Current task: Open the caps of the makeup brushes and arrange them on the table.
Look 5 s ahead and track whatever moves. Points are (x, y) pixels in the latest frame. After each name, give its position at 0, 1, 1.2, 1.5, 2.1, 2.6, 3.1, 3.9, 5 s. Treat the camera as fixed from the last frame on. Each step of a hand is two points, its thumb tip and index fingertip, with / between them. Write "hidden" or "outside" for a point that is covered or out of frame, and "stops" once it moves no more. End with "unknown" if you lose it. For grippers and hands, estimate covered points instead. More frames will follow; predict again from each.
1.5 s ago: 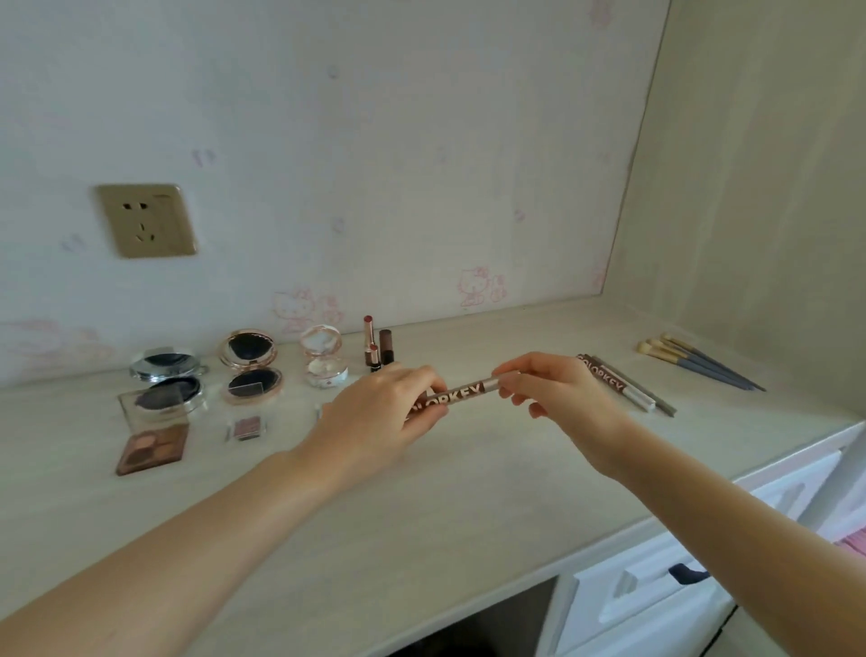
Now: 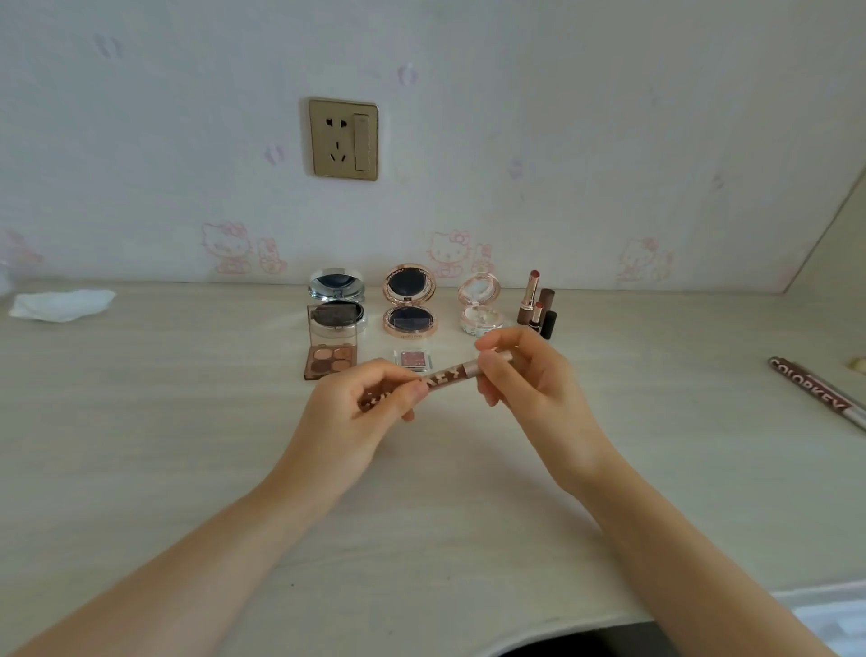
brown Colorkey lip gloss with rose-gold cap: (436, 381) (428, 387) (426, 386) (426, 384) (424, 385) (423, 385) (423, 381) (447, 384) (603, 393)
left hand: (422, 385)/(426, 395) (435, 403)/(425, 385) (425, 400)/(417, 377) (422, 395)/(416, 372) (418, 399)/(416, 374) (418, 399)/(413, 374) (417, 399)/(412, 374) (424, 415)/(443, 389) (665, 456)/(645, 407)
right hand: (483, 354)/(472, 354) (469, 369)/(460, 362) (473, 382)/(459, 368) (476, 359)/(459, 373) (466, 384)/(451, 372) (470, 380)/(459, 366) (477, 362)/(466, 358) (523, 339)/(514, 323) (604, 309)/(592, 304)

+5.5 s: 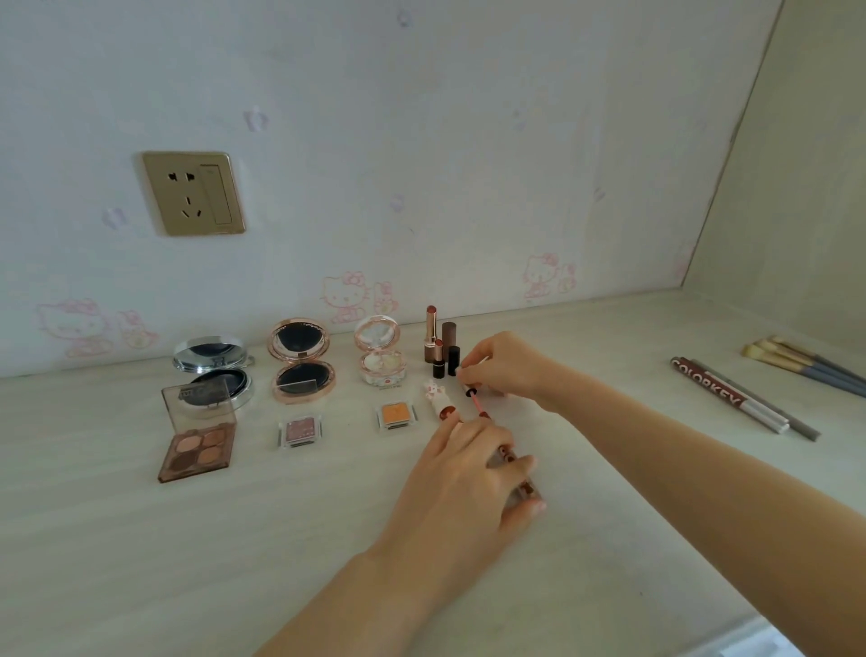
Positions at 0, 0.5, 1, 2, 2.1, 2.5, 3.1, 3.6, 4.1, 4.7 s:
red Colorkey lip gloss with silver cap: (729, 396) (729, 396) (729, 396) (741, 396) (744, 399) (726, 402) (723, 385) (541, 380) (321, 458) (299, 484)
left hand: (544, 492)/(537, 450) (537, 496)/(530, 464) (545, 500)/(532, 445) (703, 398)/(712, 364) (687, 384)/(720, 356) (670, 380)/(717, 375) (702, 376)/(704, 376) (510, 394)/(521, 376) (308, 489)/(298, 462) (275, 510)/(273, 506)
right hand: (460, 374)/(457, 376) (449, 389)/(453, 391) (467, 372)/(479, 381) (790, 415)/(766, 398) (782, 415)/(761, 398) (747, 410)/(746, 395) (760, 395)/(755, 394) (597, 349)/(600, 386) (371, 406)/(371, 464) (350, 423)/(351, 481)

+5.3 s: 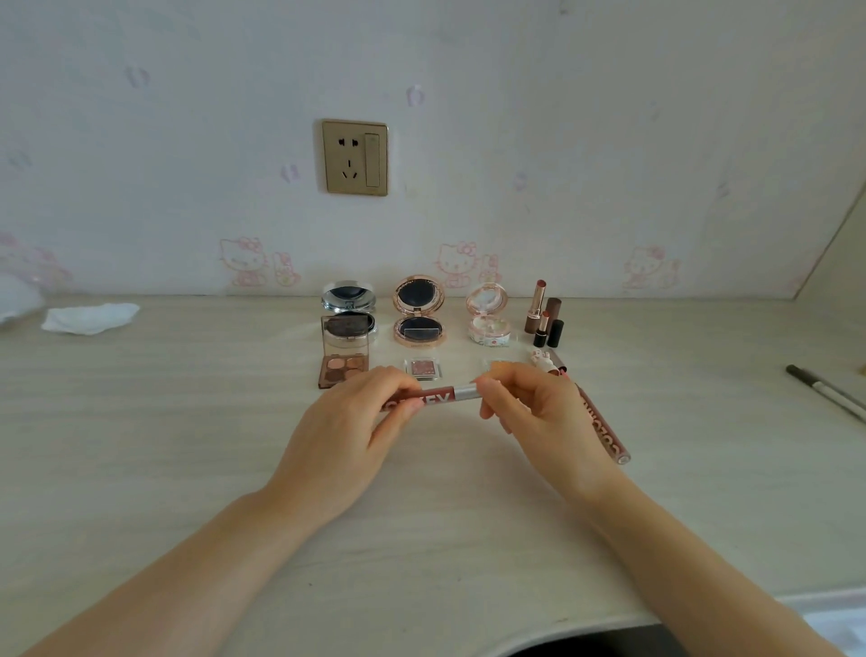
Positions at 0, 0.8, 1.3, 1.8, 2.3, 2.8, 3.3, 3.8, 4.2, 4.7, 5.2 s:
red Colorkey lip gloss with silver cap: (438, 396) (438, 398) (437, 397) (438, 403) (437, 403) (428, 399) (429, 401) (431, 398) (444, 392) (503, 397) (649, 380)
left hand: (423, 401)/(422, 395) (429, 406)/(423, 396) (429, 406)/(423, 396) (435, 418)/(423, 398) (430, 416)/(419, 403) (422, 413)/(413, 398) (425, 414)/(414, 400) (425, 411)/(416, 399) (426, 410)/(424, 397) (478, 431)/(499, 416) (679, 458)/(676, 400)
right hand: (479, 377)/(472, 394) (478, 394)/(464, 384) (471, 403)/(470, 379) (470, 408)/(461, 386) (463, 408)/(461, 397) (474, 395)/(464, 392) (472, 401)/(466, 385) (478, 393)/(461, 382) (492, 388)/(480, 370) (563, 356)/(555, 340) (652, 304)/(636, 295)

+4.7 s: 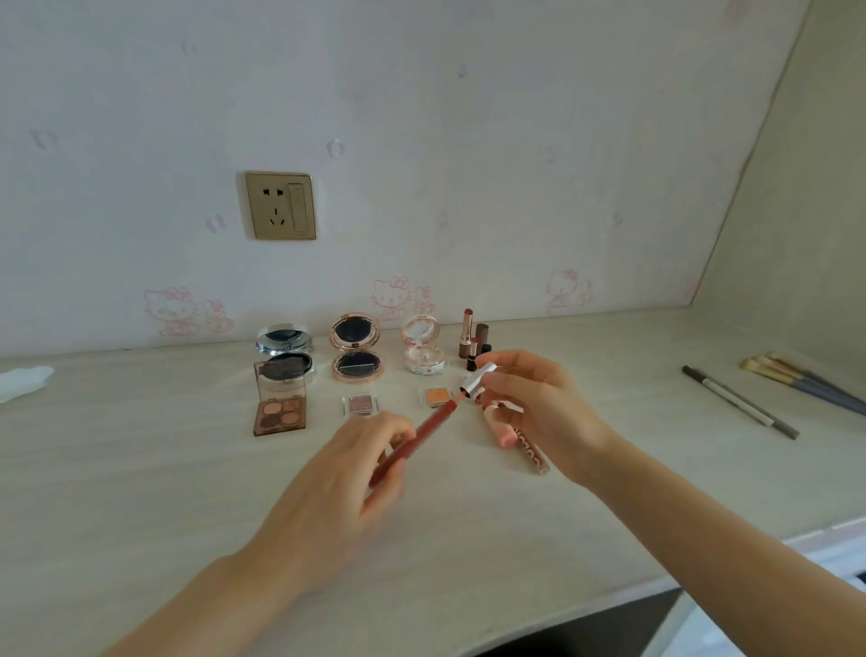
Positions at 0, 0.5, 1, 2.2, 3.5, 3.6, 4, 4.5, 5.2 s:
red Colorkey lip gloss with silver cap: (429, 427) (560, 395) (563, 403) (528, 417) (531, 430) stops
white eyeliner pen: (732, 397) (732, 397) (732, 397) (732, 397) (732, 397) (732, 397) (735, 402) (715, 403) (685, 386)
dark gray eyeliner cap: (693, 374) (693, 374) (693, 374) (693, 374) (693, 374) (693, 374) (704, 380) (678, 384) (643, 371)
left hand: (406, 462)/(422, 447) (581, 465)/(578, 413) (592, 466)/(584, 418) (583, 463)/(567, 433) (694, 432)/(694, 431) (708, 420)/(706, 417) (690, 378)/(713, 356) (676, 372)/(688, 373) (650, 367)/(654, 365)
right hand: (481, 382)/(474, 368) (555, 327)/(543, 321) (540, 344)/(532, 345) (490, 374)/(489, 373) (749, 435)/(729, 417) (773, 428)/(753, 414) (772, 406)/(760, 399) (747, 404)/(742, 401) (735, 400)/(730, 393)

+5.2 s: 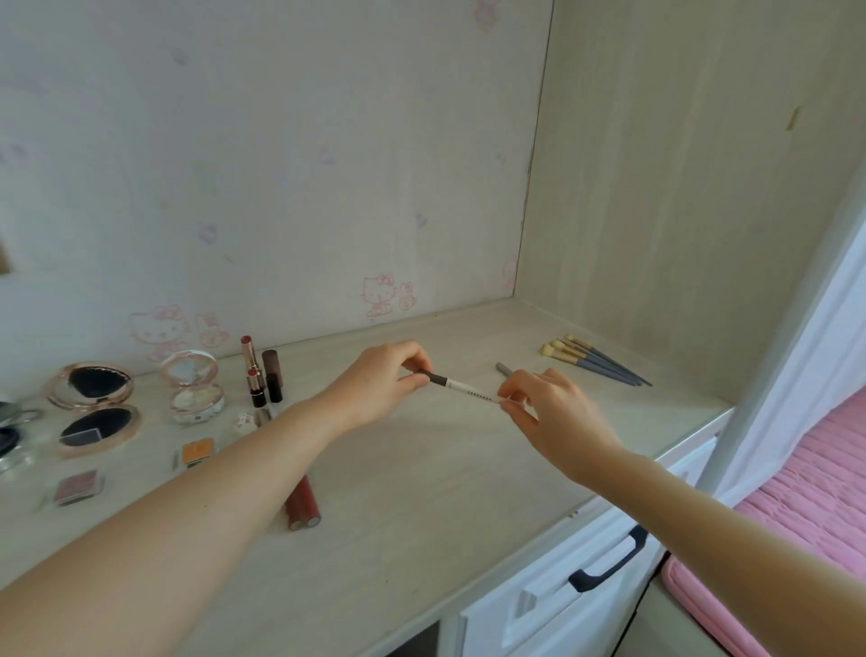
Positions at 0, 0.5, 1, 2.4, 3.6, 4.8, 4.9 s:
white eyeliner pen: (467, 389) (356, 403) (173, 447) (68, 552) (37, 579) (4, 516) (40, 497)
dark gray eyeliner cap: (434, 378) (315, 380) (126, 394) (147, 520) (131, 539) (198, 467) (214, 462)
left hand: (428, 376)/(431, 374) (294, 383)/(301, 375) (156, 451)/(164, 441) (63, 559)/(59, 555) (29, 603)/outside (1, 525)/(5, 519) (14, 524)/(42, 524)
right hand: (501, 398)/(499, 391) (394, 426)/(405, 432) (209, 495)/(206, 490) (121, 533)/(101, 518) (149, 560)/(100, 549) (160, 495)/(150, 488) (183, 488)/(166, 484)

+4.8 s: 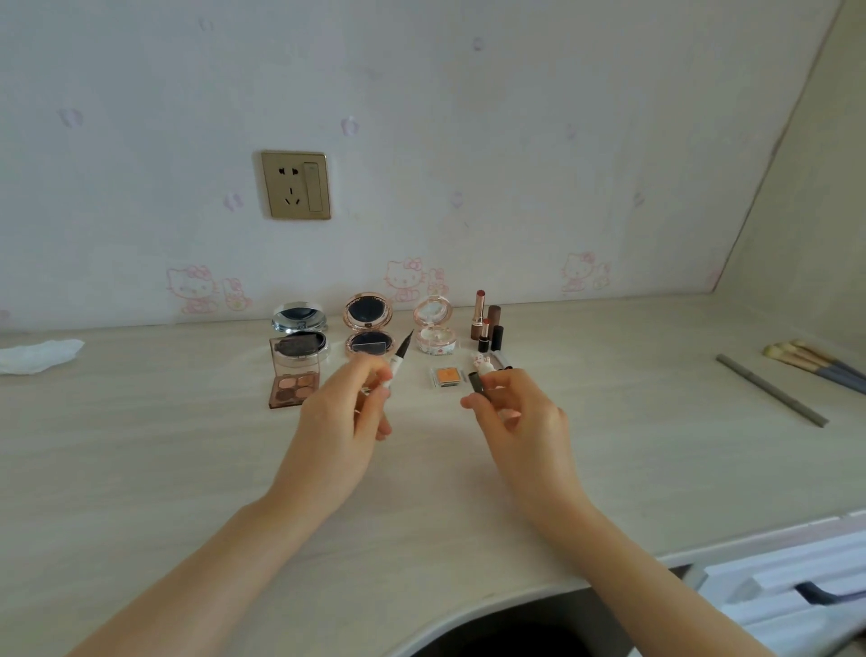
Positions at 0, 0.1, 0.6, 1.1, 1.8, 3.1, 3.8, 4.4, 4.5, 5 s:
white eyeliner pen: (384, 382) (400, 375) (505, 403) (572, 415) (550, 420) (531, 409) (525, 406) stops
dark gray eyeliner cap: (478, 383) (489, 382) (573, 372) (597, 387) (595, 400) (539, 390) (533, 390) stops
slim gray eyebrow pencil: (771, 390) (771, 390) (771, 390) (771, 390) (771, 390) (771, 390) (771, 390) (771, 390) (779, 393) (754, 389)
left hand: (382, 387)/(394, 383) (390, 389)/(410, 392) (527, 395)/(537, 385) (602, 389)/(587, 389) (587, 426)/(582, 405) (571, 402)/(560, 401) (596, 379)/(599, 364) (749, 385)/(754, 362) (763, 389)/(763, 360) (721, 368)/(719, 372)
right hand: (470, 394)/(476, 385) (485, 393)/(487, 385) (578, 382)/(576, 377) (604, 388)/(602, 371) (613, 400)/(597, 381) (559, 388)/(537, 379) (633, 389)/(615, 367) (798, 399)/(792, 382) (801, 401)/(792, 388) (795, 393)/(782, 393)

